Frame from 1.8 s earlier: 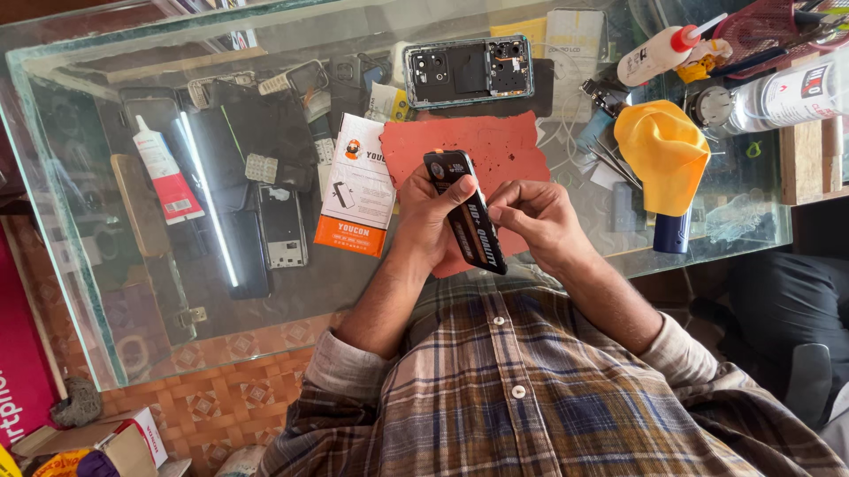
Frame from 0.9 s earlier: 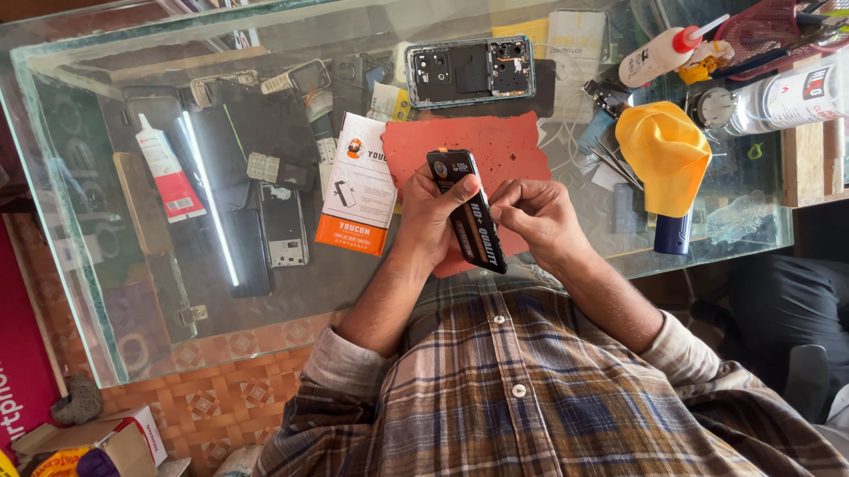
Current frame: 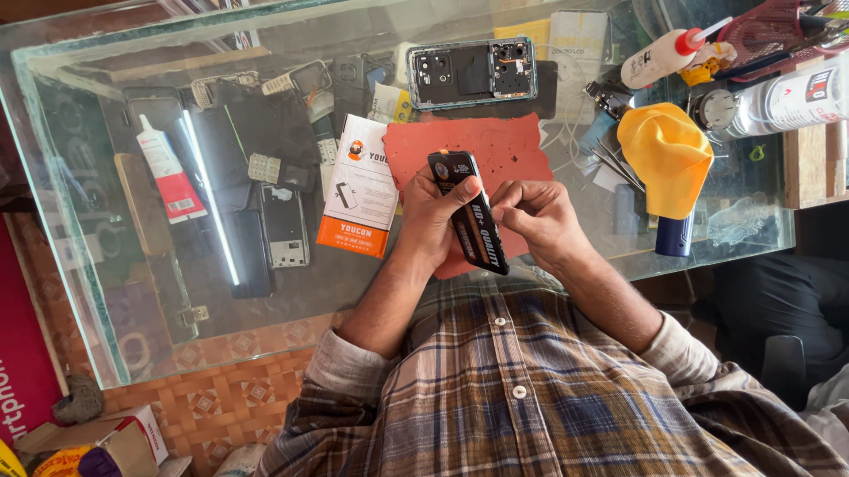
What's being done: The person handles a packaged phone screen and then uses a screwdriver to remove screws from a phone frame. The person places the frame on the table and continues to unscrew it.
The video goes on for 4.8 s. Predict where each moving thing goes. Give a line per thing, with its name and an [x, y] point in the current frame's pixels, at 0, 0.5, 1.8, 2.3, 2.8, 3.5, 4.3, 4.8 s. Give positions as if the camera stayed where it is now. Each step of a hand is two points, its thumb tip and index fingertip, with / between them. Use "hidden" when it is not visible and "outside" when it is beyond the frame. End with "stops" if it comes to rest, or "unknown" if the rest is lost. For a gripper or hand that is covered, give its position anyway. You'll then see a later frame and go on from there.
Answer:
black phone with printed screen protector: [468, 212] [470, 211] [468, 205] [469, 204] [470, 204] [469, 205] [477, 185] [488, 172]
left hand: [472, 182]/[468, 177] [474, 179]/[471, 175] [477, 170]/[469, 174] [476, 170]/[468, 175] [477, 170]/[469, 173] [477, 171]/[470, 174] [463, 159]/[466, 151] [467, 164]/[469, 142]
right hand: [496, 215]/[502, 217] [502, 211]/[507, 215] [501, 203]/[505, 207] [502, 204]/[505, 208] [501, 205]/[505, 209] [501, 204]/[506, 208] [493, 203]/[498, 179] [507, 182]/[506, 166]

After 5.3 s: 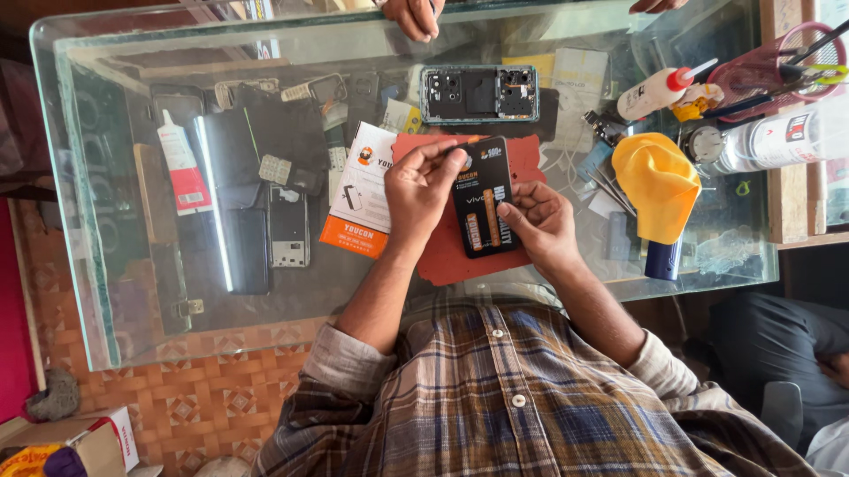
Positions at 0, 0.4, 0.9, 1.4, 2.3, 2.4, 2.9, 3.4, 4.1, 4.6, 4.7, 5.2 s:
black phone with printed screen protector: [484, 197] [484, 197] [479, 195] [477, 193] [482, 199] [481, 199] [477, 202] [478, 204] [471, 202] [455, 198] stops
left hand: [460, 154]/[456, 142] [444, 147]/[451, 144] [446, 156]/[453, 159] [448, 155]/[454, 153] [451, 154]/[460, 156] [448, 156]/[459, 159] [439, 152]/[451, 156] [448, 158]/[451, 148] [422, 164]/[498, 164] [408, 160]/[477, 167] stops
right hand: [503, 207]/[502, 195] [501, 207]/[500, 194] [496, 204]/[496, 192] [494, 200]/[493, 187] [498, 203]/[492, 190] [496, 203]/[490, 192] [493, 207]/[488, 194] [505, 190]/[491, 198] [505, 197]/[510, 179] [466, 269]/[468, 220] [474, 264]/[468, 222] [480, 253]/[464, 221]

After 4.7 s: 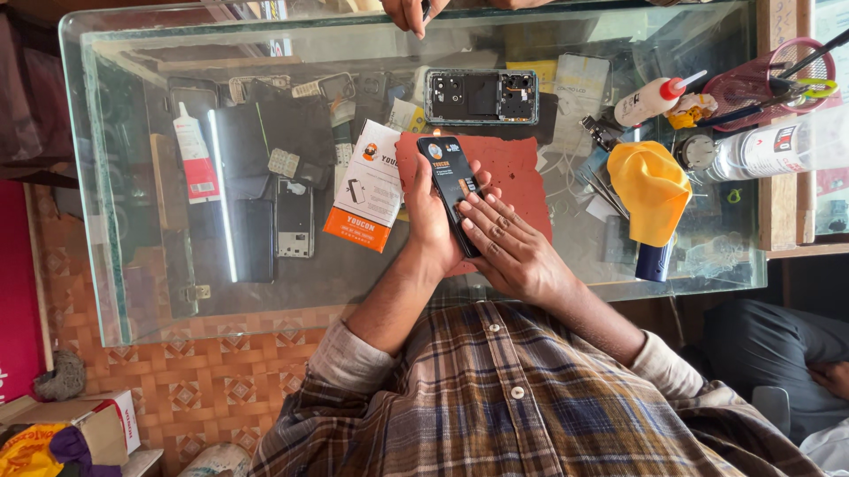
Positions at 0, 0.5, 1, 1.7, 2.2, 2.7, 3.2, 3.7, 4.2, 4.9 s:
black phone with printed screen protector: [454, 196] [452, 195] [451, 195] [463, 187] [469, 187] stops
left hand: [410, 157]/[473, 166] [412, 156]/[472, 168] [409, 150]/[470, 165] [423, 147]/[492, 160] [428, 146]/[502, 156] [432, 146]/[500, 156] [430, 142]/[496, 149] stops
right hand: [471, 260]/[466, 219] [477, 250]/[463, 218] [471, 256]/[463, 222] [464, 259]/[465, 221] [494, 226]/[514, 159] [495, 215]/[510, 160] [500, 191]/[505, 154] [495, 183]/[500, 143] stops

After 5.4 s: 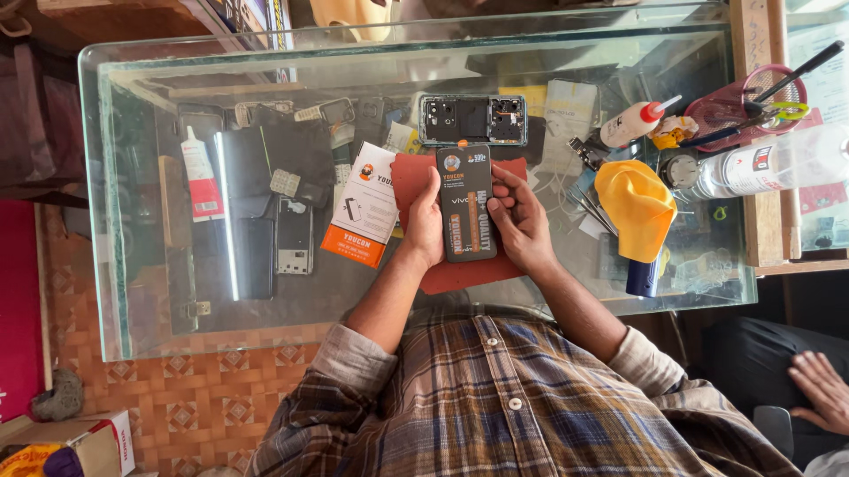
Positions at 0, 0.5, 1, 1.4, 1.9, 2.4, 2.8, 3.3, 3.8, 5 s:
left hand: [430, 167]/[473, 172] [431, 171]/[478, 178] [430, 171]/[475, 175] [433, 171]/[479, 176] [434, 170]/[480, 174] [433, 169]/[478, 173] [434, 170]/[482, 175] [433, 169]/[479, 174] [433, 168]/[479, 173] [433, 165]/[499, 179]

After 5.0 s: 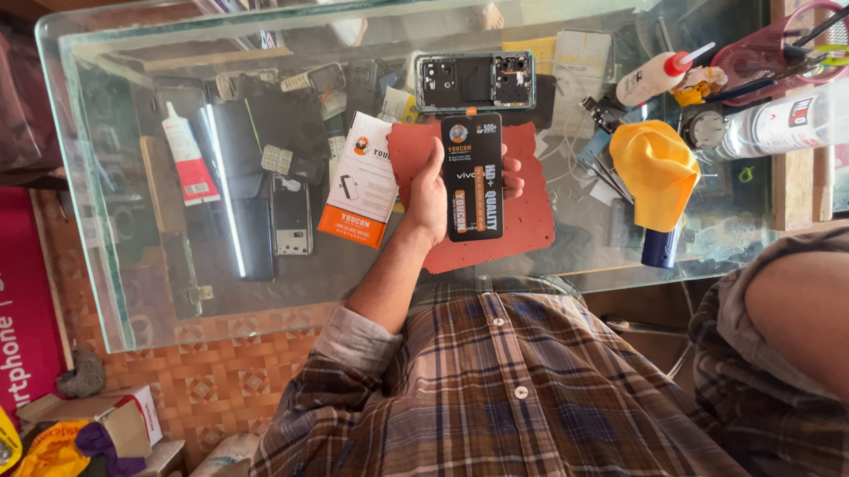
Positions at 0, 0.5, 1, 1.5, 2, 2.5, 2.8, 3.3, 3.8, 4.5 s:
left hand: [432, 135]/[503, 147] [434, 135]/[506, 145] [432, 135]/[504, 143] [428, 138]/[505, 145] [432, 143]/[505, 153] [432, 142]/[495, 154] [434, 140]/[498, 152] [434, 136]/[487, 141] [433, 137]/[485, 142] [427, 138]/[501, 153]

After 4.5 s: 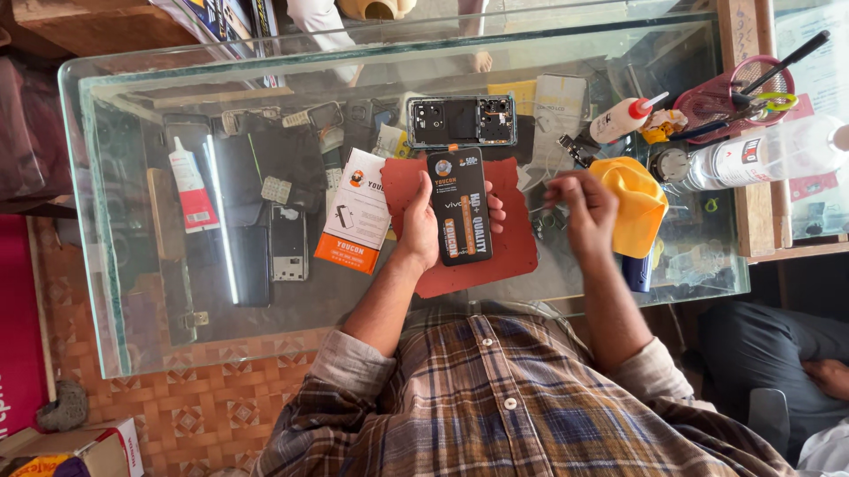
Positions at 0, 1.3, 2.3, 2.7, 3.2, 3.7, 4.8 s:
left hand: [419, 170]/[488, 184] [421, 168]/[489, 179] [419, 168]/[489, 179] [421, 168]/[488, 179] [421, 167]/[488, 181] [422, 170]/[475, 177] [424, 170]/[471, 176]
right hand: [562, 177]/[552, 179] [515, 184]/[505, 179] [511, 184]/[500, 181] [511, 184]/[501, 182] [510, 182]/[502, 179] [492, 186]/[473, 171] [489, 185]/[472, 173]

